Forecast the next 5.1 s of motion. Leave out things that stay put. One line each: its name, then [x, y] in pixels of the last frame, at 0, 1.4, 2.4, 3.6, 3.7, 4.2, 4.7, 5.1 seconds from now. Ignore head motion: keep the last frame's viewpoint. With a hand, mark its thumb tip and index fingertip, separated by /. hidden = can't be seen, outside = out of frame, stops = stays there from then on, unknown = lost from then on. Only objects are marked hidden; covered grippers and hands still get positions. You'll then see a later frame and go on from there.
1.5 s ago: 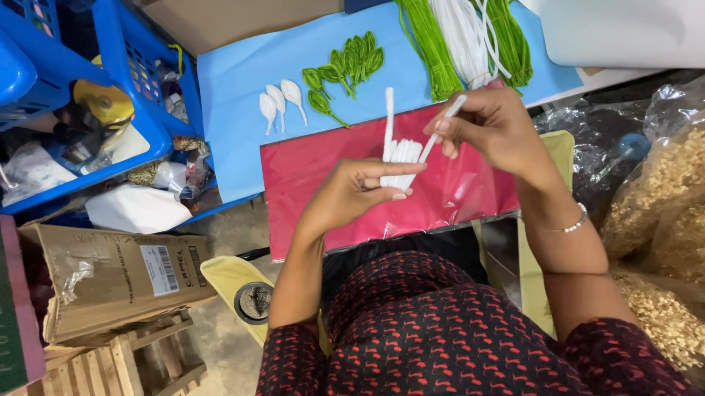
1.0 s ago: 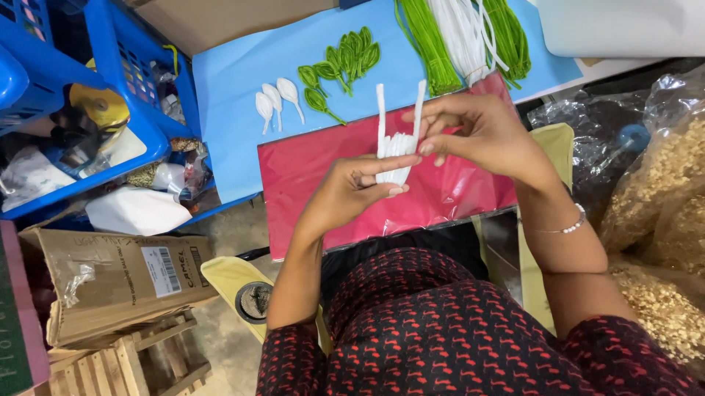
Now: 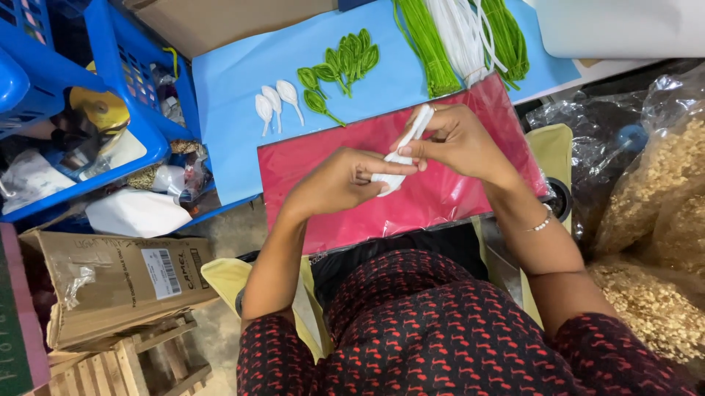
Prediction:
white pipe cleaner petal: [397, 163] [395, 146] [403, 153] [394, 137] [395, 139] [397, 144] [384, 124] [396, 123]
left hand: [391, 187]/[422, 166] [409, 158]/[412, 144] [392, 163]/[415, 164] [395, 151]/[410, 137] [396, 154]/[410, 139] [395, 158]/[399, 133] [393, 117]/[386, 113] [409, 125]/[398, 118]
right hand: [401, 154]/[396, 140] [402, 123]/[404, 116] [405, 133]/[405, 125] [391, 115]/[405, 121] [393, 118]/[405, 122] [406, 129]/[404, 120] [404, 116]/[407, 100] [415, 101]/[419, 90]

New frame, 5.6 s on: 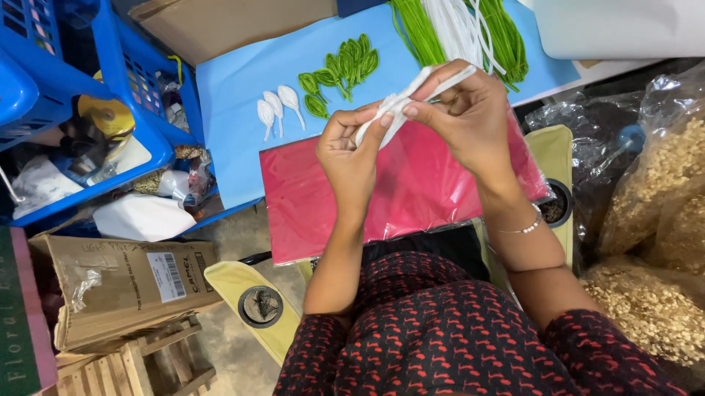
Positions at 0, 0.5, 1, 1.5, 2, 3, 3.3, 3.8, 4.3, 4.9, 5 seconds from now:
white pipe cleaner petal: [383, 118] [399, 130] [398, 127] [391, 128] [383, 120] [386, 127] [390, 135] [399, 140] [401, 155] [391, 139] [376, 113]
left hand: [386, 118]/[376, 116] [396, 128]/[390, 124] [390, 117]/[394, 107] [393, 118]/[395, 119] [397, 117]/[391, 107] [403, 123]/[398, 117] [409, 132]/[408, 128] [418, 140]/[417, 132] [427, 159]/[420, 155] [420, 140]/[413, 142] [398, 109]/[390, 114]
right hand: [401, 105]/[418, 95] [403, 108]/[401, 95] [402, 105]/[398, 79] [395, 113]/[398, 109] [398, 103]/[404, 95] [422, 100]/[418, 99] [435, 117]/[435, 113] [457, 121]/[453, 122] [473, 118]/[452, 127] [416, 107]/[423, 122] [377, 87]/[406, 92]

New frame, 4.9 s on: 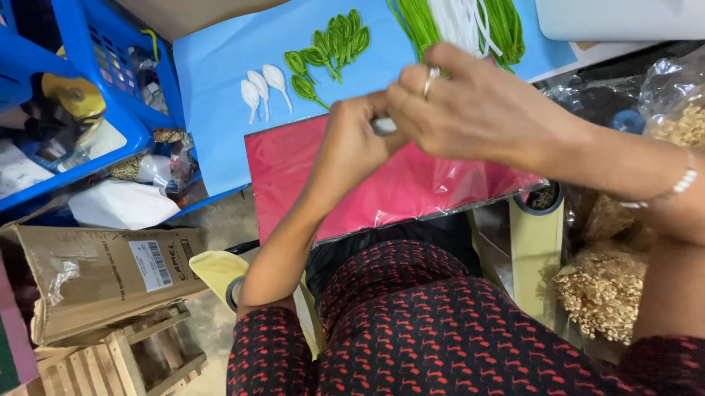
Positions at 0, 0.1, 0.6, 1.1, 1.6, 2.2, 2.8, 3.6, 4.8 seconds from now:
white pipe cleaner petal: [386, 125] [369, 97] [355, 90] [362, 103] [367, 111] [397, 143] [418, 122] [402, 122] [382, 111]
left hand: [416, 126]/[409, 129] [393, 93]/[384, 98] [363, 82]/[362, 74] [378, 91]/[378, 86] [381, 104]/[382, 97] [402, 142]/[398, 146] [415, 133]/[411, 127] [411, 125]/[408, 125] [389, 104]/[392, 103]
right hand: [413, 91]/[419, 107] [372, 68]/[402, 75] [384, 87]/[392, 77] [391, 94]/[407, 84] [392, 103]/[397, 94] [418, 146]/[454, 123] [444, 165]/[475, 129] [447, 114]/[451, 103] [407, 106]/[410, 103]

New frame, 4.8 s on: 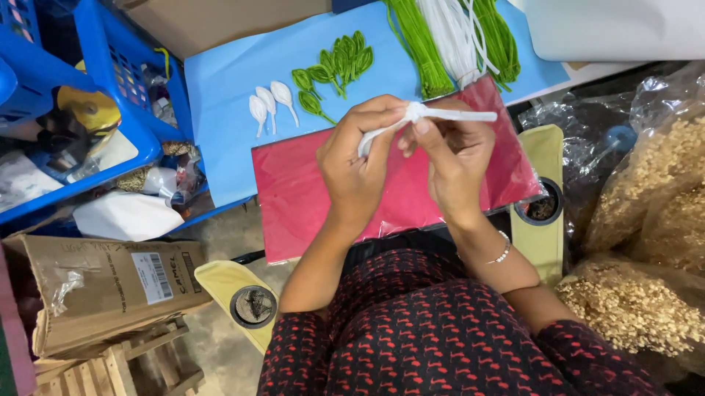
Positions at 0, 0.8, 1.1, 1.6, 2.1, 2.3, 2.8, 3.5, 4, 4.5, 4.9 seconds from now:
white pipe cleaner petal: [391, 123] [384, 131] [380, 135] [378, 123] [390, 131] [391, 133] [406, 139] [401, 143] [359, 111] [373, 105] [398, 119]
left hand: [398, 117]/[401, 116] [402, 127]/[397, 117] [395, 132]/[389, 123] [391, 115]/[386, 109] [409, 122]/[410, 114] [407, 125]/[408, 116] [417, 127]/[421, 119] [415, 139]/[420, 130] [375, 102]/[360, 116] [380, 94]/[381, 86] [407, 110]/[408, 101]
right hand: [414, 119]/[416, 116] [405, 125]/[417, 118] [417, 121]/[410, 126] [409, 119]/[408, 110] [414, 120]/[419, 117] [423, 116]/[419, 119] [439, 116]/[439, 116] [438, 103]/[436, 108] [380, 82]/[384, 91] [392, 112]/[393, 114] [422, 105]/[427, 112]

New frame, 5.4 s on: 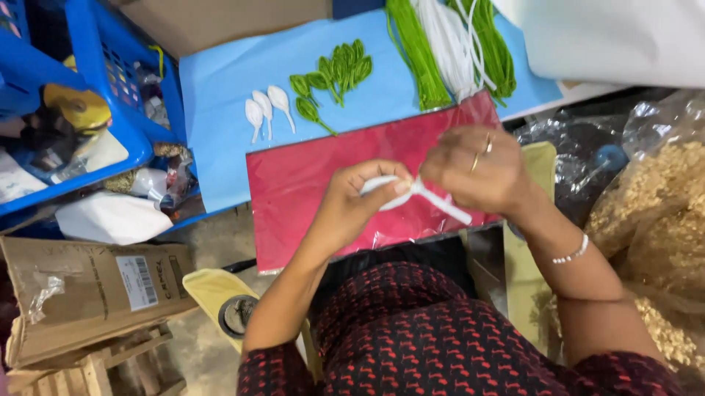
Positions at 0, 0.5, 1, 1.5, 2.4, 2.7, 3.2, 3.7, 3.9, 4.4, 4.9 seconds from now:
white pipe cleaner petal: [391, 188] [365, 146] [382, 134] [387, 139] [363, 103] [365, 102] [364, 126] [384, 139] [379, 146] [386, 134] [389, 145]
left hand: [407, 185]/[411, 176] [376, 142]/[381, 132] [392, 130]/[397, 123] [398, 134]/[410, 127] [380, 91]/[385, 85] [377, 95]/[383, 80] [380, 121]/[378, 112] [394, 133]/[398, 125] [393, 140]/[393, 134] [395, 126]/[401, 122] [409, 138]/[393, 129]
right hand: [444, 187]/[428, 175] [419, 130]/[414, 117] [402, 110]/[403, 114] [417, 99]/[415, 112] [387, 79]/[394, 89] [379, 87]/[392, 87] [394, 112]/[395, 108] [414, 119]/[411, 120] [406, 133]/[406, 129] [411, 123]/[408, 115] [417, 134]/[422, 127]

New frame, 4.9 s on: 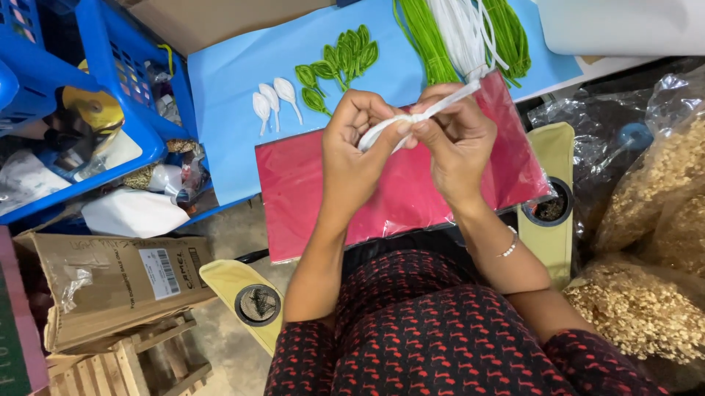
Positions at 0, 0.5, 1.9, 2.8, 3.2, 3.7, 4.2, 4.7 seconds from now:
white pipe cleaner petal: [389, 130] [383, 113] [370, 113] [413, 114] [409, 110] [403, 112] [401, 118] [403, 125]
left hand: [408, 121]/[392, 113] [390, 101]/[395, 88] [385, 108]/[371, 78] [410, 108]/[414, 105] [409, 109]/[409, 90] [403, 113]/[401, 96] [403, 127]/[400, 114] [400, 131]/[405, 125]
right hand: [417, 117]/[424, 109] [400, 79]/[399, 77] [413, 112]/[419, 108] [423, 105]/[419, 98] [416, 97]/[413, 95] [405, 97]/[407, 97] [402, 112]/[411, 108] [407, 102]/[408, 98]

